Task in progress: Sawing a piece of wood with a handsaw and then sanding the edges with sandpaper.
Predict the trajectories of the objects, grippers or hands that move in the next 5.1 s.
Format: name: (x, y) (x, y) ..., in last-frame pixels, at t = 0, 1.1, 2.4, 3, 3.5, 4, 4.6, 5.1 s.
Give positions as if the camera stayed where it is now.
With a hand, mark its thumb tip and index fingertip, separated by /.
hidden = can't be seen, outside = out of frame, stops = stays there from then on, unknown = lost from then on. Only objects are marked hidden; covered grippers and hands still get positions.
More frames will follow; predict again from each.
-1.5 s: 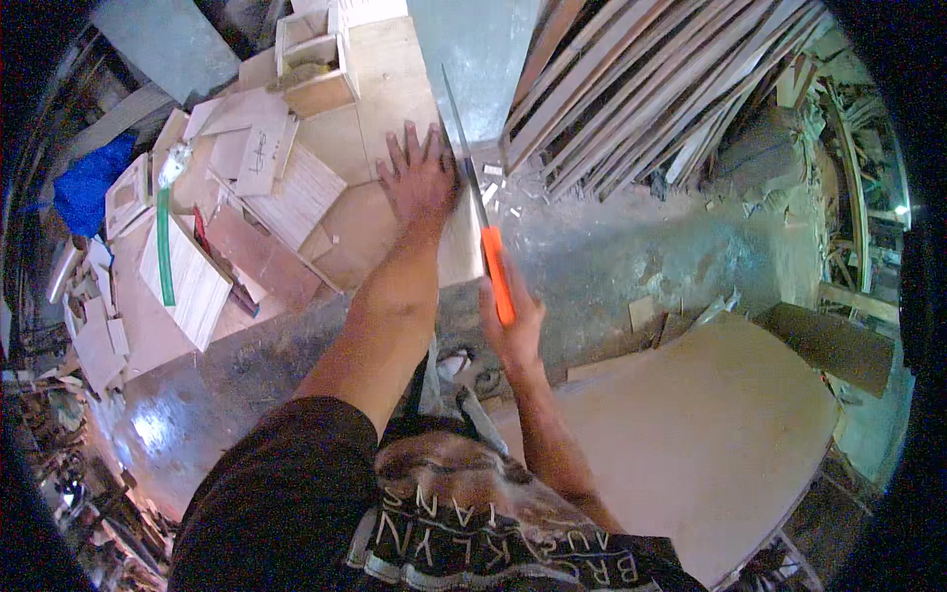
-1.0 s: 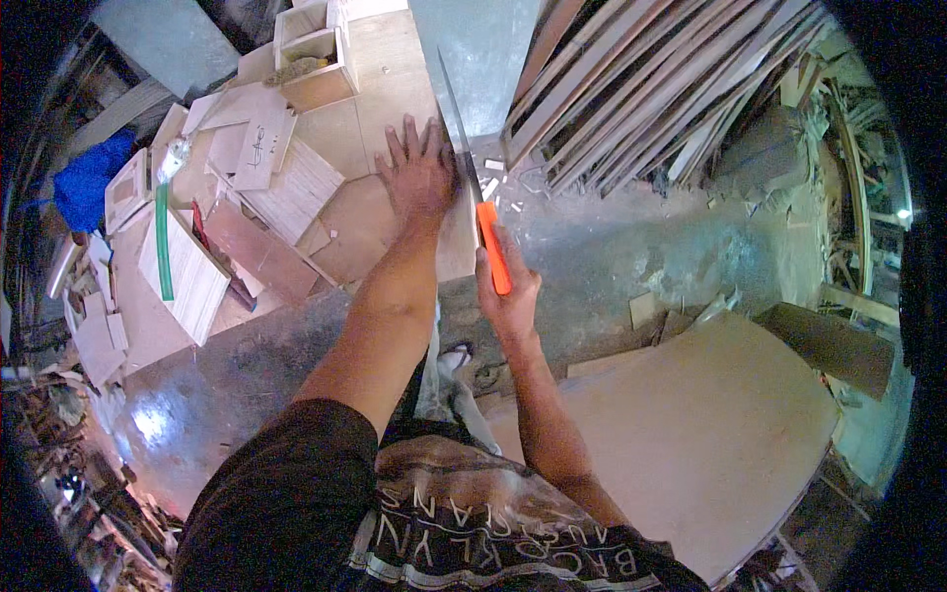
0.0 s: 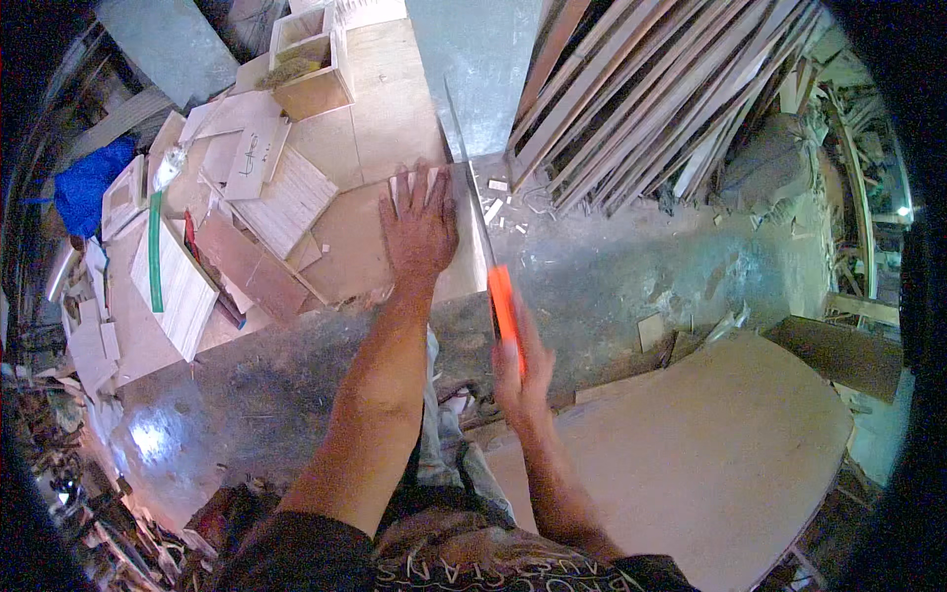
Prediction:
handsaw with orange handle: (488, 249) (484, 304) (489, 315) (497, 197) (492, 309) (505, 224) (480, 249) (479, 286)
small plywood board: (448, 232) (429, 231) (434, 229) (462, 232) (445, 230) (458, 231) (433, 229) (429, 226)
left hand: (448, 203)/(441, 169) (431, 199)/(423, 167) (432, 198)/(425, 166) (465, 201)/(460, 169) (441, 204)/(438, 168) (458, 202)/(451, 164) (431, 195)/(424, 160) (427, 205)/(420, 172)
right hand: (505, 337)/(518, 296) (514, 408)/(520, 367) (524, 421)/(530, 380) (515, 270)/(524, 234) (495, 402)/(516, 343) (524, 289)/(540, 254) (500, 321)/(518, 280) (495, 375)/(517, 335)

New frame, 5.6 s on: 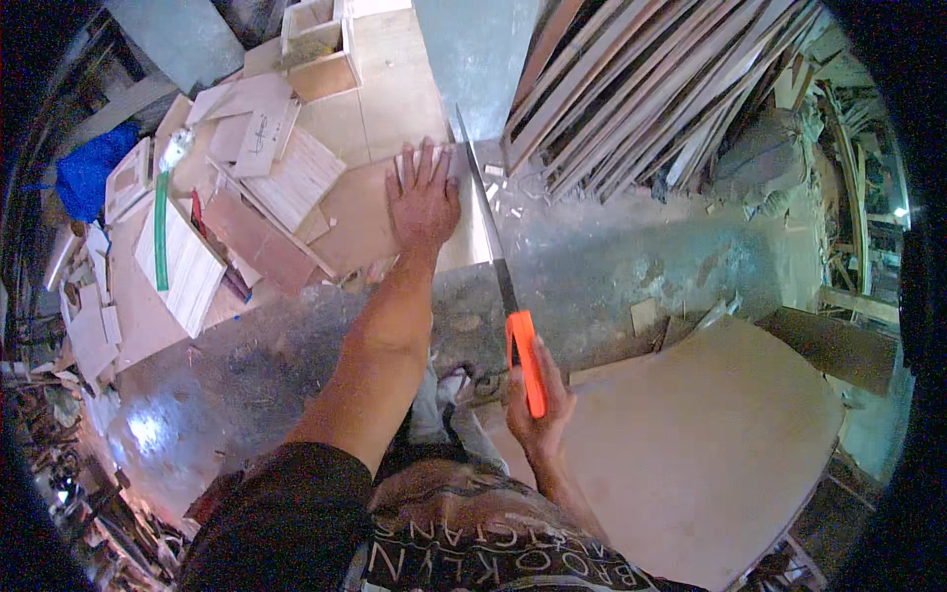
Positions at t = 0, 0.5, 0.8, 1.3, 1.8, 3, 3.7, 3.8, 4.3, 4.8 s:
handsaw with orange handle: (500, 269) (506, 256) (491, 259) (494, 163) (514, 184) (504, 274) (500, 219) (503, 282) (510, 288) (501, 252)
left hand: (453, 176)/(446, 142) (460, 179)/(453, 147) (444, 183)/(438, 151) (463, 181)/(459, 148) (467, 181)/(466, 148) (454, 181)/(448, 149) (465, 184)/(459, 154) (453, 180)/(447, 149) stops
right hand: (518, 353)/(533, 322) (520, 345)/(537, 315) (506, 350)/(522, 320) (492, 216)/(513, 177) (530, 236)/(531, 207) (531, 378)/(534, 345) (508, 302)/(516, 272) (520, 381)/(526, 352) (525, 388)/(528, 363) (512, 335)/(526, 298)

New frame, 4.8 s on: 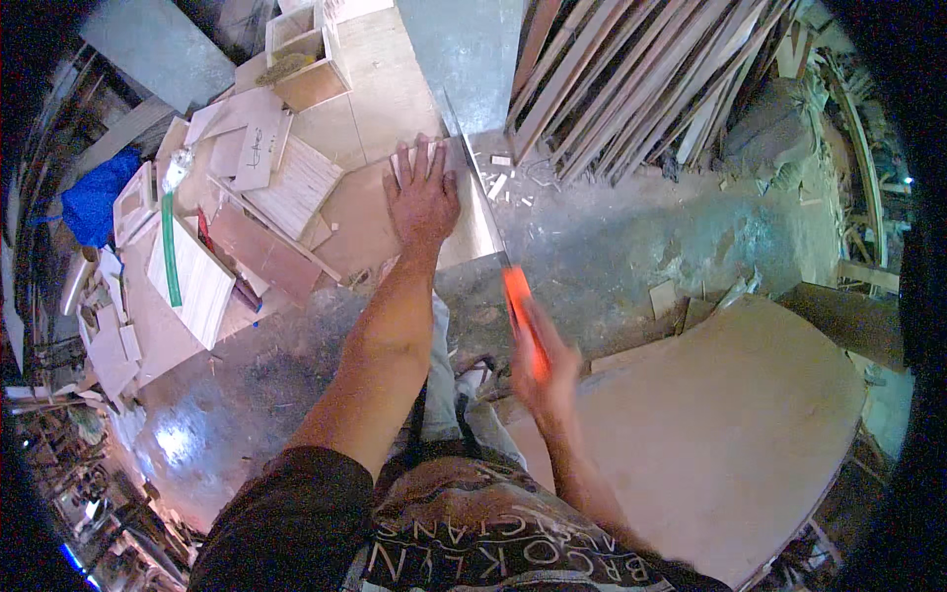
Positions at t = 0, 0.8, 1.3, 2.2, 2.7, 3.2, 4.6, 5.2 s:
handsaw with orange handle: (500, 244) (505, 263) (504, 265) (494, 243) (501, 180) (505, 156) (507, 147) (490, 214)
small plywood board: (451, 201) (450, 196) (451, 202) (443, 200) (471, 201) (475, 202) (481, 201) (450, 200)
left hand: (451, 173)/(440, 143) (448, 170)/(439, 137) (450, 175)/(440, 141) (456, 175)/(447, 144) (465, 171)/(455, 141) (481, 176)/(473, 145) (478, 176)/(468, 144) (460, 178)/(449, 145)
right hand: (517, 328)/(528, 291) (531, 360)/(537, 330) (528, 344)/(528, 315) (527, 296)/(533, 255) (517, 257)/(521, 228) (521, 230)/(526, 201) (520, 232)/(524, 205) (524, 292)/(530, 255)

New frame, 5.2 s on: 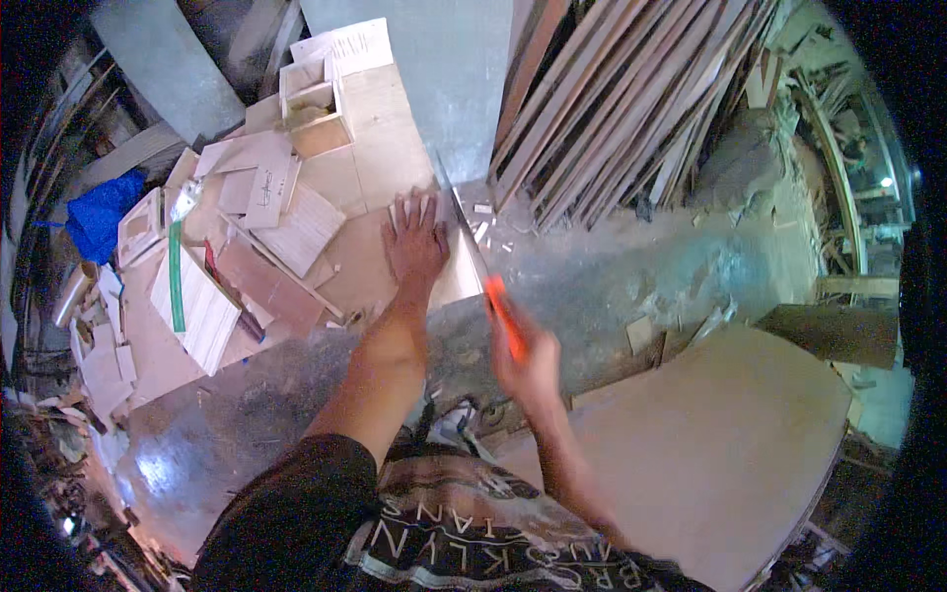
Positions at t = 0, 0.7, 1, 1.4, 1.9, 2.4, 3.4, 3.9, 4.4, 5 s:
handsaw with orange handle: (479, 262) (494, 222) (493, 297) (471, 208) (495, 237) (500, 211) (496, 299) (513, 340) (497, 312) (499, 228)
small plywood board: (441, 247) (466, 251) (445, 246) (450, 250) (466, 251) (475, 252) (452, 249) (453, 246) (442, 249) (471, 249)
left hand: (450, 227)/(442, 197) (462, 228)/(455, 199) (442, 224)/(432, 196) (457, 225)/(449, 195) (466, 224)/(461, 192) (468, 226)/(461, 197) (450, 216)/(443, 197) (453, 230)/(444, 200) (444, 227)/(435, 198) (465, 230)/(455, 199)
right hand: (509, 329)/(514, 297) (501, 277)/(505, 243) (512, 360)/(514, 327) (478, 253)/(491, 224) (505, 307)/(517, 277) (502, 273)/(511, 250) (509, 383)/(519, 352) (530, 434)/(539, 397) (513, 390)/(523, 349) (499, 296)/(506, 271)

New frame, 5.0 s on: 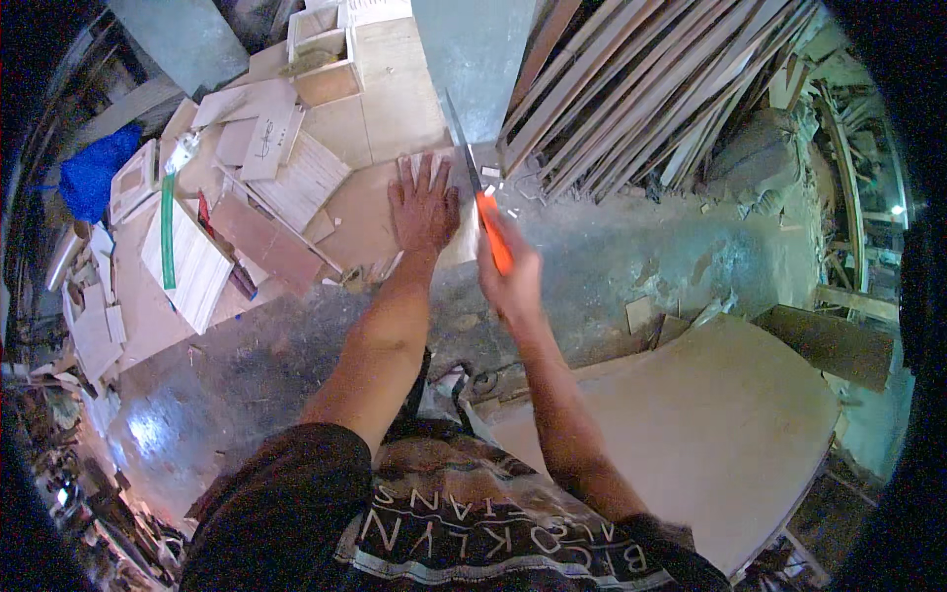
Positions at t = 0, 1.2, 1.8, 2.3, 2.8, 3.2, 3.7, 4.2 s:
handsaw with orange handle: (478, 185) (471, 270) (482, 197) (483, 204) (460, 234) (482, 228) (468, 243) (482, 297)
small plywood board: (447, 209) (419, 209) (451, 208) (449, 209) (420, 208) (442, 205) (416, 207) (416, 205)
left hand: (441, 189)/(431, 157) (419, 186)/(408, 156) (449, 182)/(441, 153) (443, 198)/(436, 167) (431, 188)/(423, 158) (437, 189)/(429, 158) (426, 191)/(418, 159) (419, 191)/(411, 159)
right hand: (477, 256)/(484, 230) (495, 338)/(494, 312) (489, 258)/(492, 229) (481, 270)/(481, 250) (481, 299)/(484, 273) (477, 289)/(480, 264) (494, 305)/(495, 274) (504, 383)/(506, 354)

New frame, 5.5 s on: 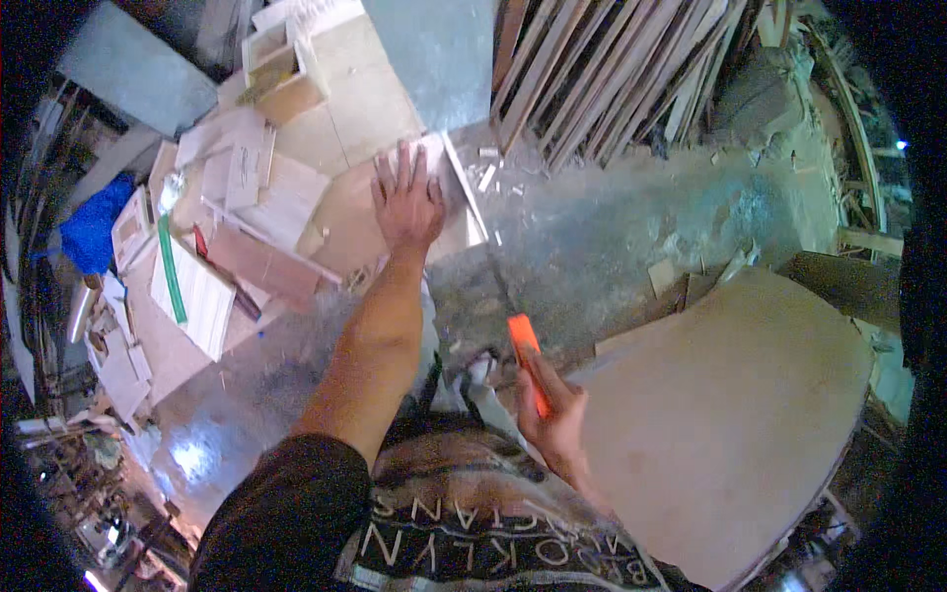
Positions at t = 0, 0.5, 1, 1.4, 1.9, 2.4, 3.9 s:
handsaw with orange handle: (502, 281) (515, 297) (503, 277) (513, 287) (504, 276) (500, 216) (496, 244)
small plywood board: (434, 197) (439, 192) (439, 192) (441, 192) (447, 190) (453, 188) (438, 191)
right hand: (523, 359)/(524, 330) (532, 385)/(538, 350) (522, 346)/(523, 316) (527, 375)/(531, 347) (521, 340)/(523, 311) (514, 299)/(518, 267) (513, 317)/(513, 289)

